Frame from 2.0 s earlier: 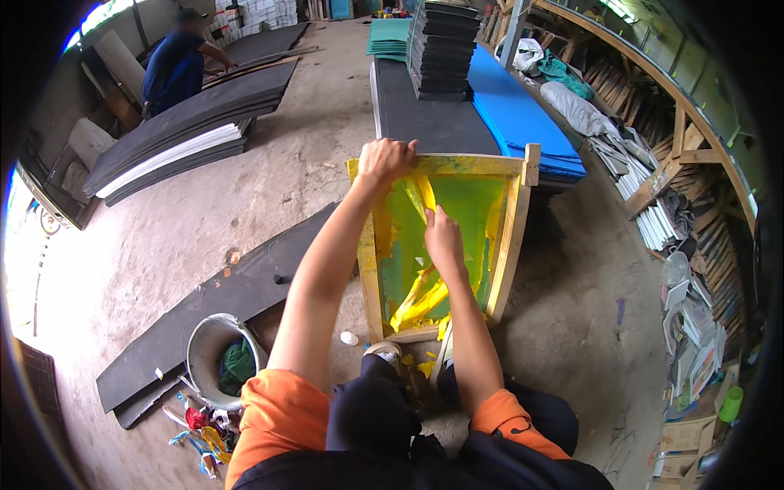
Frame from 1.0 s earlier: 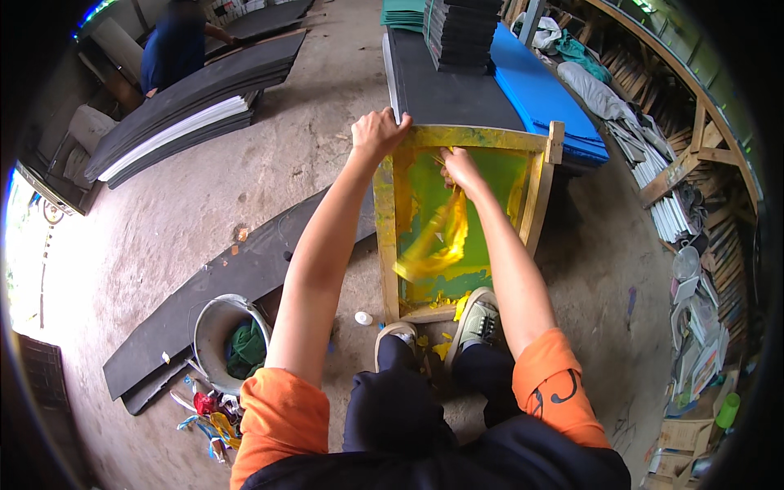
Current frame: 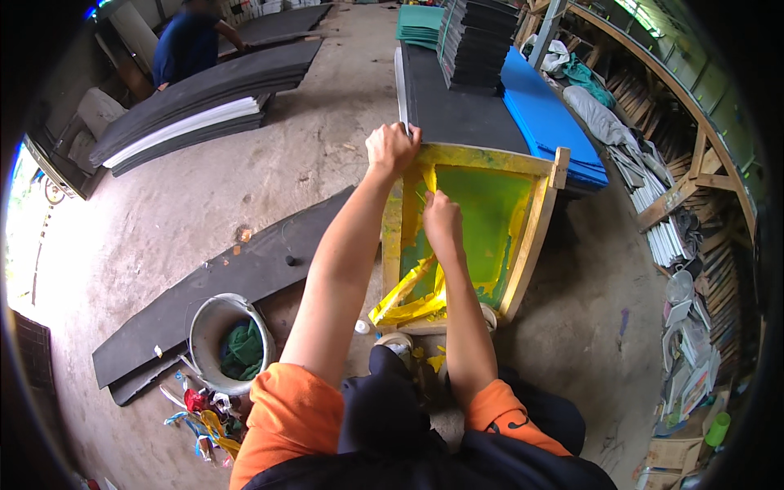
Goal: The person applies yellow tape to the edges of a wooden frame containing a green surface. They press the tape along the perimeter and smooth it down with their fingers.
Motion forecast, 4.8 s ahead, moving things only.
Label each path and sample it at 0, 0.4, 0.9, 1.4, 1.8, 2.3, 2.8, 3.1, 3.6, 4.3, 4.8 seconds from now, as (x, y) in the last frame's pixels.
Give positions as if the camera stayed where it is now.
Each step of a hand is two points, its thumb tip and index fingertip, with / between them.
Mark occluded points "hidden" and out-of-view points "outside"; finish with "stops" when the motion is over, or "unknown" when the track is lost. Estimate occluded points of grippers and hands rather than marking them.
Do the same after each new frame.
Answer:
long yellow tape strip: (414, 288) (411, 308) (442, 253) (423, 263) (421, 268) (407, 286) (418, 325) (441, 277) (466, 253) (474, 330) (458, 312)
left hand: (412, 127)/(401, 138) (414, 126)/(404, 137) (383, 131)/(398, 141) (393, 128)/(398, 140) (387, 131)/(385, 142) (386, 133)/(384, 140) (382, 128)/(376, 136) (387, 155)/(386, 145) (383, 210)/(380, 198) (380, 217)/(382, 217) (375, 173)/(380, 170)
right hand: (429, 193)/(431, 204) (416, 210)/(420, 223) (465, 191)/(489, 175) (421, 174)/(428, 176) (414, 177)/(411, 185) (413, 194)/(413, 192) (433, 280)/(437, 279) (450, 245)/(456, 238) (483, 186)/(496, 182) (485, 313)/(482, 287) (425, 187)/(429, 179)

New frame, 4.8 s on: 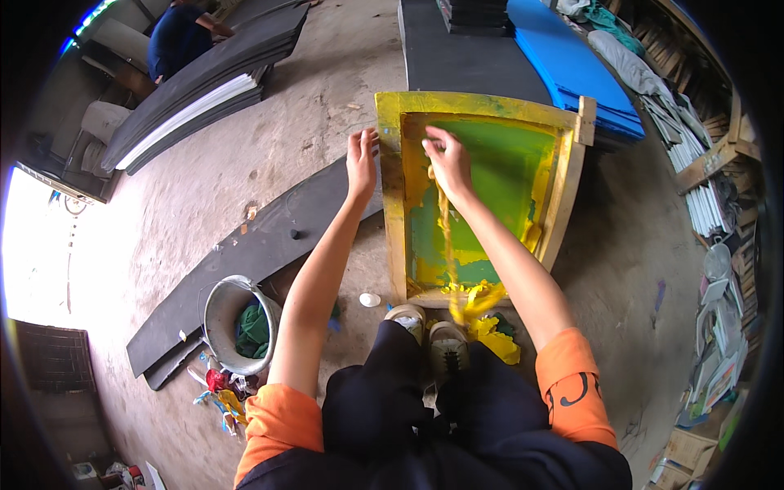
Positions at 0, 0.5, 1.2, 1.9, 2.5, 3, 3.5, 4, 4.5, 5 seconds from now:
long yellow tape strip: (466, 288) (486, 332) stops
long yellow tape strip: (414, 184) (408, 206) (405, 209) (406, 203) (409, 198) (401, 200) (406, 202) (407, 201) (410, 201) (413, 206)
left hand: (364, 133)/(373, 129) (384, 120)/(378, 115) (385, 124)/(379, 118) (385, 123)/(381, 118) (389, 95)/(389, 99) (387, 97)/(391, 102) (393, 95)/(390, 105) (394, 96)/(389, 104) (392, 96)/(388, 100) (387, 97)/(388, 106)
right hand: (423, 143)/(428, 133) (412, 118)/(419, 119) (412, 119)/(415, 120) (413, 127)/(419, 119) (408, 116)/(419, 115) (401, 115)/(410, 118) (414, 129)/(419, 129) (420, 143)/(424, 143) stops

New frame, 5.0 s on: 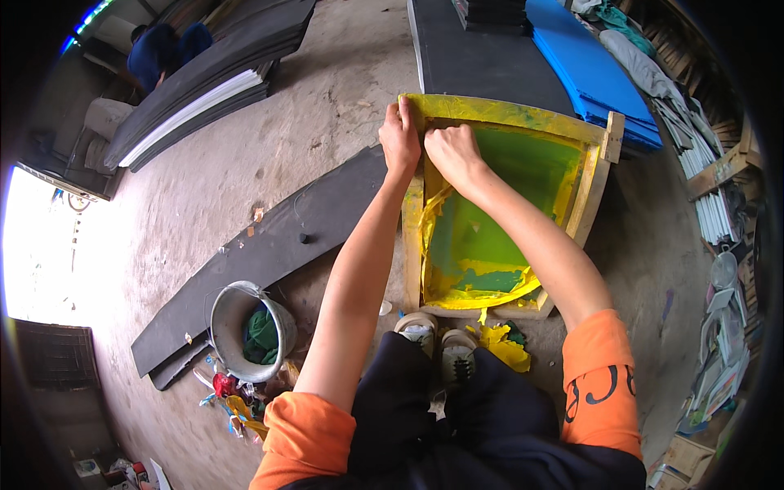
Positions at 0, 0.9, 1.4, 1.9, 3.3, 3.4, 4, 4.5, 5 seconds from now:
long yellow tape strip: (430, 214) (445, 244) (453, 211) (440, 210) (515, 239) (517, 233) (468, 271) (462, 258) (460, 251)
left hand: (404, 98)/(403, 107) (405, 94)/(406, 104) (403, 163)/(412, 168) (405, 162)/(412, 173) (408, 175)/(410, 182) (404, 175)/(408, 183) (408, 177)/(411, 185) (408, 177)/(410, 178) (411, 166)/(414, 165)
right hand: (441, 146)/(439, 144) (471, 236)/(477, 242) (473, 210)/(481, 173) (456, 210)/(459, 200) (522, 257)/(531, 240) (521, 261)/(529, 239) (498, 290)/(495, 268) (476, 233)/(476, 228) (456, 173)/(452, 167)

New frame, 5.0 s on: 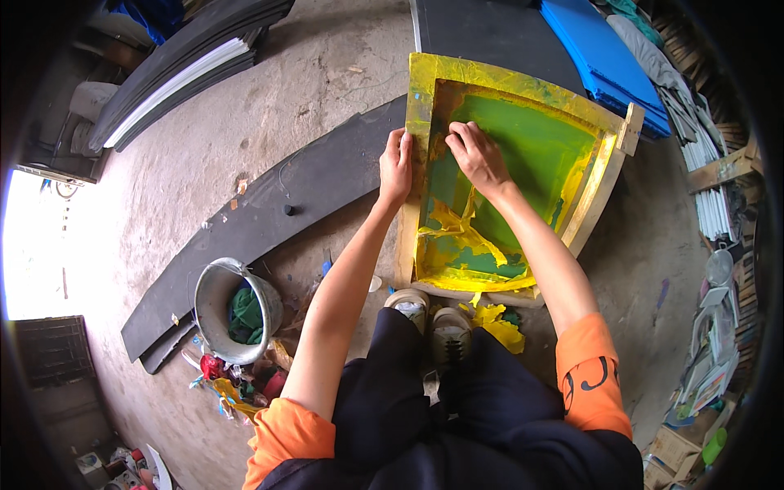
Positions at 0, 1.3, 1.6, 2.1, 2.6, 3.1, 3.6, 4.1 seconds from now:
long yellow tape strip: (457, 227) (428, 186) (426, 190) (428, 198) (420, 186) (443, 203) (431, 213) (431, 213)
left hand: (407, 134)/(410, 133) (404, 135)/(410, 135) (406, 135)/(411, 134) (410, 95)/(409, 108) (414, 63)/(417, 81) (403, 63)/(409, 75) stops
right hand: (456, 143)/(451, 136) (437, 110)/(441, 108) (433, 102)/(438, 108) (436, 111)/(437, 115) (440, 110)/(440, 114) (489, 127)/(502, 115) (439, 110)/(450, 101) (437, 103)/(448, 98)

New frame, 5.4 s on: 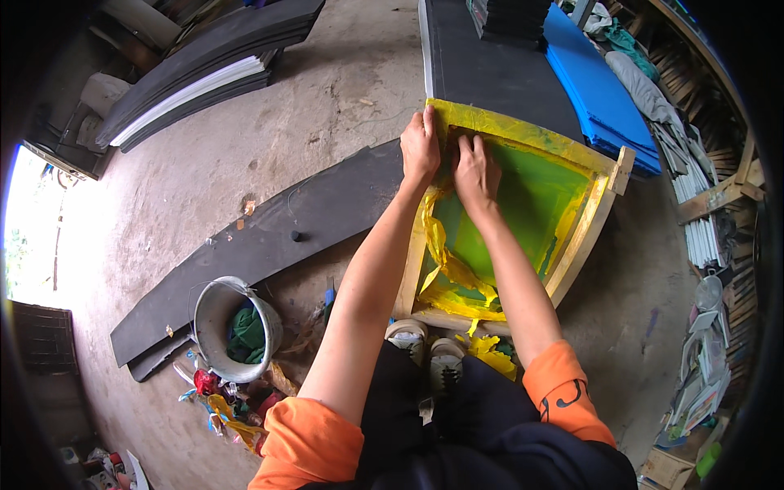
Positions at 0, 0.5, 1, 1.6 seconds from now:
right hand: (467, 152)/(465, 145) (500, 148)/(504, 151) (460, 157)/(476, 150) (461, 146)/(472, 147)

